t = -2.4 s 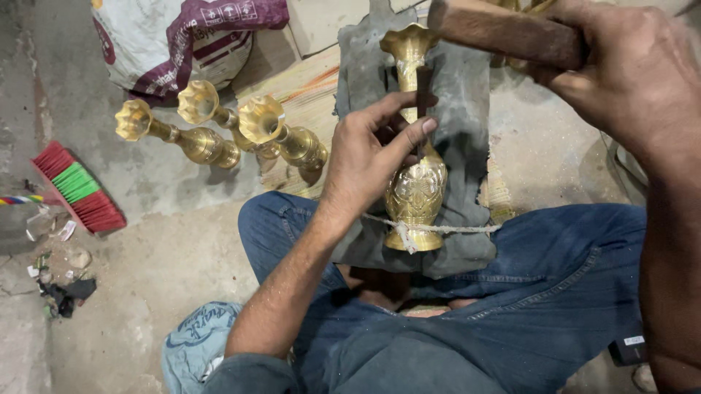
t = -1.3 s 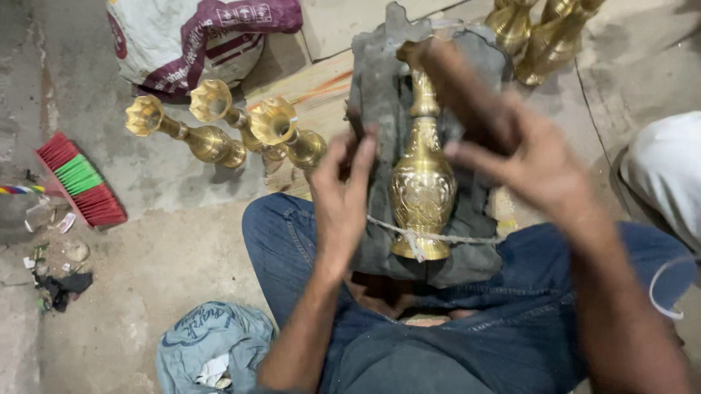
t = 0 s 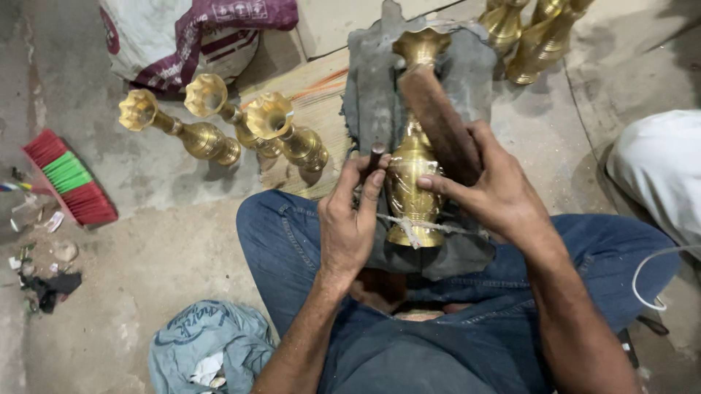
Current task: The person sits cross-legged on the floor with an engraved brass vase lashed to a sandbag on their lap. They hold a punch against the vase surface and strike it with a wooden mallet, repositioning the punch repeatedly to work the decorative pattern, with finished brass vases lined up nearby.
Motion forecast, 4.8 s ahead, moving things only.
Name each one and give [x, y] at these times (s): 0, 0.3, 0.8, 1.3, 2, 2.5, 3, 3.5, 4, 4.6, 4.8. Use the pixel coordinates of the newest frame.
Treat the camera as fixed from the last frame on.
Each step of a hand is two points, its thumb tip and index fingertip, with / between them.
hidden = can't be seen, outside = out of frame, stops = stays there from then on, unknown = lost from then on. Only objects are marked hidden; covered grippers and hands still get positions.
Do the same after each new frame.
wooden mallet stick: [446, 129] [445, 123] [442, 119] [439, 133] [439, 153] [400, 179] [411, 191] [424, 202] [415, 206] stops
dark metal punch: [372, 166] [376, 161] [379, 189] [384, 193] hidden hidden hidden hidden hidden hidden hidden
left hand: [378, 175]/[378, 159] [383, 168]/[383, 152] [397, 198]/[386, 178] [403, 193]/[390, 173] [404, 194]/[394, 186] [403, 203]/[380, 198] [391, 213]/[382, 208] [394, 213]/[384, 210] [396, 218]/[386, 214] [398, 222]/[386, 213] [400, 223]/[387, 220]
right hand: [420, 185]/[454, 139] [421, 179]/[452, 131] [418, 180]/[446, 126] [473, 160]/[478, 108] [500, 141]/[482, 101] [500, 155]/[477, 118] [499, 180]/[481, 141] [497, 174]/[489, 146] [481, 184]/[472, 146] [497, 186]/[478, 147] [489, 180]/[477, 146]

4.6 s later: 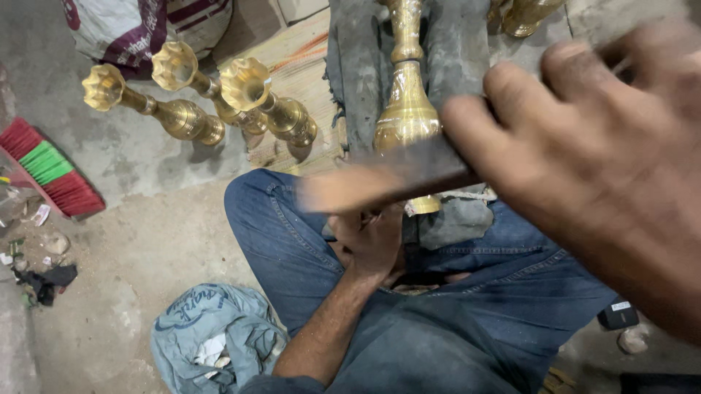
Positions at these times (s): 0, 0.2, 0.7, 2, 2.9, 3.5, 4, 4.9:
wooden mallet stick: [416, 172] [416, 174] [431, 159] [491, 130] [413, 94] [490, 85] [606, 142] [605, 153]
dark metal punch: hidden hidden hidden hidden [337, 152] [420, 161] [445, 156] [463, 164]
left hand: [395, 195]/[381, 186] [397, 196]/[383, 194] [392, 176]/[380, 156] [420, 172]/[420, 141] [348, 154]/[340, 128] [434, 176]/[436, 137] [446, 175]/[459, 138] [453, 181]/[470, 152]
right hand: [506, 145]/[484, 99] [497, 138]/[482, 97] [492, 124]/[497, 86] [531, 142]/[546, 99] [400, 153]/[436, 85] [483, 128]/[514, 89] [551, 151]/[585, 145] [541, 151]/[562, 154]

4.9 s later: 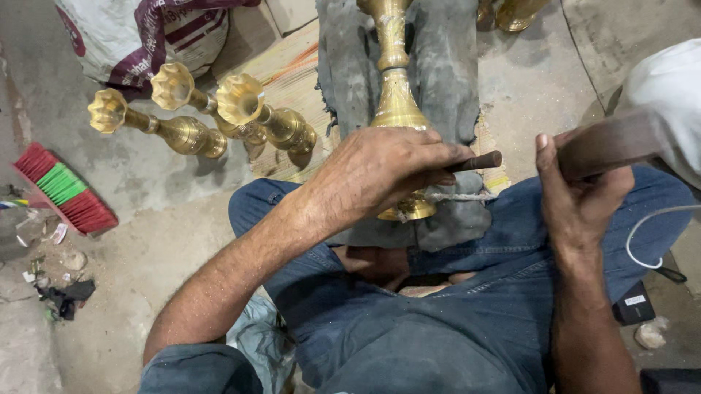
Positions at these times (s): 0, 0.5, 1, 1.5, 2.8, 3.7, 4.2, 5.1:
wooden mallet stick: [608, 144] [614, 145] [542, 164] [548, 174] [640, 132] [567, 130] [431, 100] [521, 96]
dark metal punch: [458, 165] [453, 165] [453, 171] [456, 176] [428, 166] [435, 164] [321, 128] [438, 142]
left hand: [449, 183]/[465, 153] [444, 185]/[461, 151] [443, 187]/[462, 161] [438, 191]/[460, 166] [430, 186]/[432, 155] [432, 186]/[432, 157] [341, 142]/[331, 114] [444, 166]/[452, 125]
right hand: [541, 146]/[563, 148] [549, 139]/[575, 138] [548, 151]/[567, 157] [553, 152]/[581, 154] [545, 136]/[575, 130] [531, 151]/[561, 137] [415, 145]/[457, 89] [507, 130]/[541, 87]

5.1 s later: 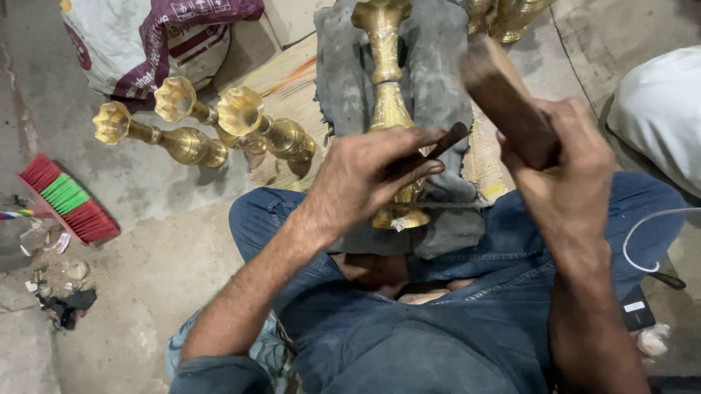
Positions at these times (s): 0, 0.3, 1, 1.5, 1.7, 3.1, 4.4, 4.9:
wooden mallet stick: [512, 107] [550, 127] [515, 137] [543, 138] [554, 140] [508, 136] [572, 104] [594, 100]
left hand: [438, 175]/[445, 136] [438, 176]/[443, 136] [436, 175]/[438, 136] [432, 176]/[439, 138] [433, 173]/[437, 135] [432, 172]/[434, 134] stops
right hand: [500, 139]/[530, 99] [536, 148]/[570, 117] [523, 153]/[552, 139] [522, 148]/[551, 134] [524, 148]/[553, 141] [520, 147]/[546, 133] [537, 145]/[544, 135] [520, 133]/[554, 127]

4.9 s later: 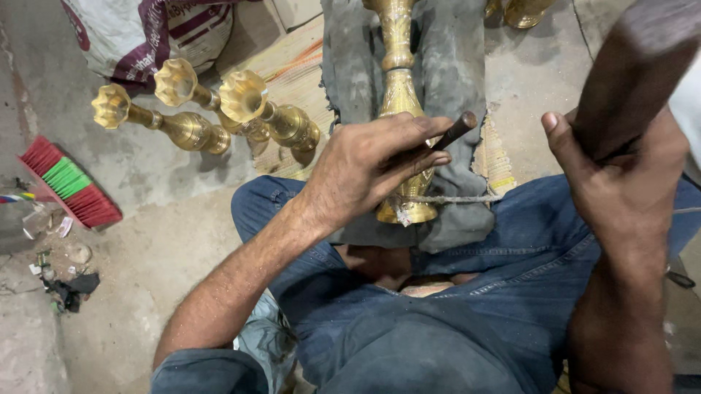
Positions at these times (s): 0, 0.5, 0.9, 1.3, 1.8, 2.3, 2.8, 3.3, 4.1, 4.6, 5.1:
wooden mallet stick: [630, 85] [521, 120] [576, 98] [592, 86] [518, 122] [523, 120] [554, 102] [599, 79] [516, 112] [523, 105] [540, 50]
dark metal punch: [442, 142] [437, 143] [438, 143] [436, 142] [433, 146] [434, 145] [433, 142] [432, 139] [426, 140] [413, 125] [406, 127]
left hand: [442, 166]/[448, 123] [439, 164]/[442, 125] [440, 167]/[441, 127] [438, 167]/[443, 126] [434, 170]/[440, 131] [436, 170]/[440, 132] [433, 169]/[439, 126] [431, 167]/[436, 124] [429, 165]/[435, 122] [415, 152]/[417, 113] [405, 154]/[405, 112]
right hand: [544, 121]/[582, 115] [546, 132]/[577, 116] [538, 138]/[572, 109] [541, 133]/[564, 116] [539, 142]/[564, 111] [553, 132]/[572, 114] [532, 122]/[570, 88] [546, 121]/[584, 98] [554, 133]/[568, 107] [540, 127]/[561, 97] [514, 90]/[548, 56]

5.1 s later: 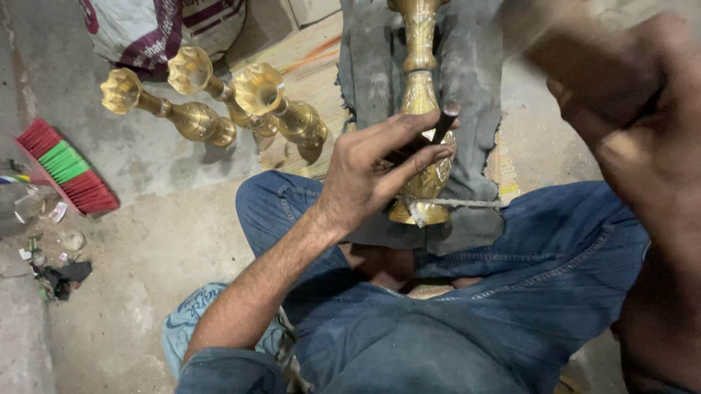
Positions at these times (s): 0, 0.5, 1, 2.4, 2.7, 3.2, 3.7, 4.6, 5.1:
wooden mallet stick: [586, 60] [560, 59] [516, 92] [481, 78] [464, 55] [448, 42] [442, 89] [420, 94] [379, 102]
dark metal punch: [440, 131] [441, 131] [432, 135] [417, 132] [405, 131] [394, 137] [393, 145] [383, 149] [357, 159]
left hand: [436, 159]/[440, 115] [439, 156]/[444, 112] [430, 157]/[431, 121] [415, 153]/[418, 125] [409, 150]/[407, 121] [402, 156]/[393, 126] [399, 162]/[391, 137] [397, 157]/[383, 136] [364, 158]/[349, 144]
right hand: [555, 99]/[594, 67] [548, 98]/[581, 71] [555, 95]/[574, 70] [532, 82]/[539, 55] [516, 78]/[523, 39] [505, 85]/[502, 46] [503, 70]/[497, 44] [474, 68]/[479, 51] [441, 97]/[444, 63]

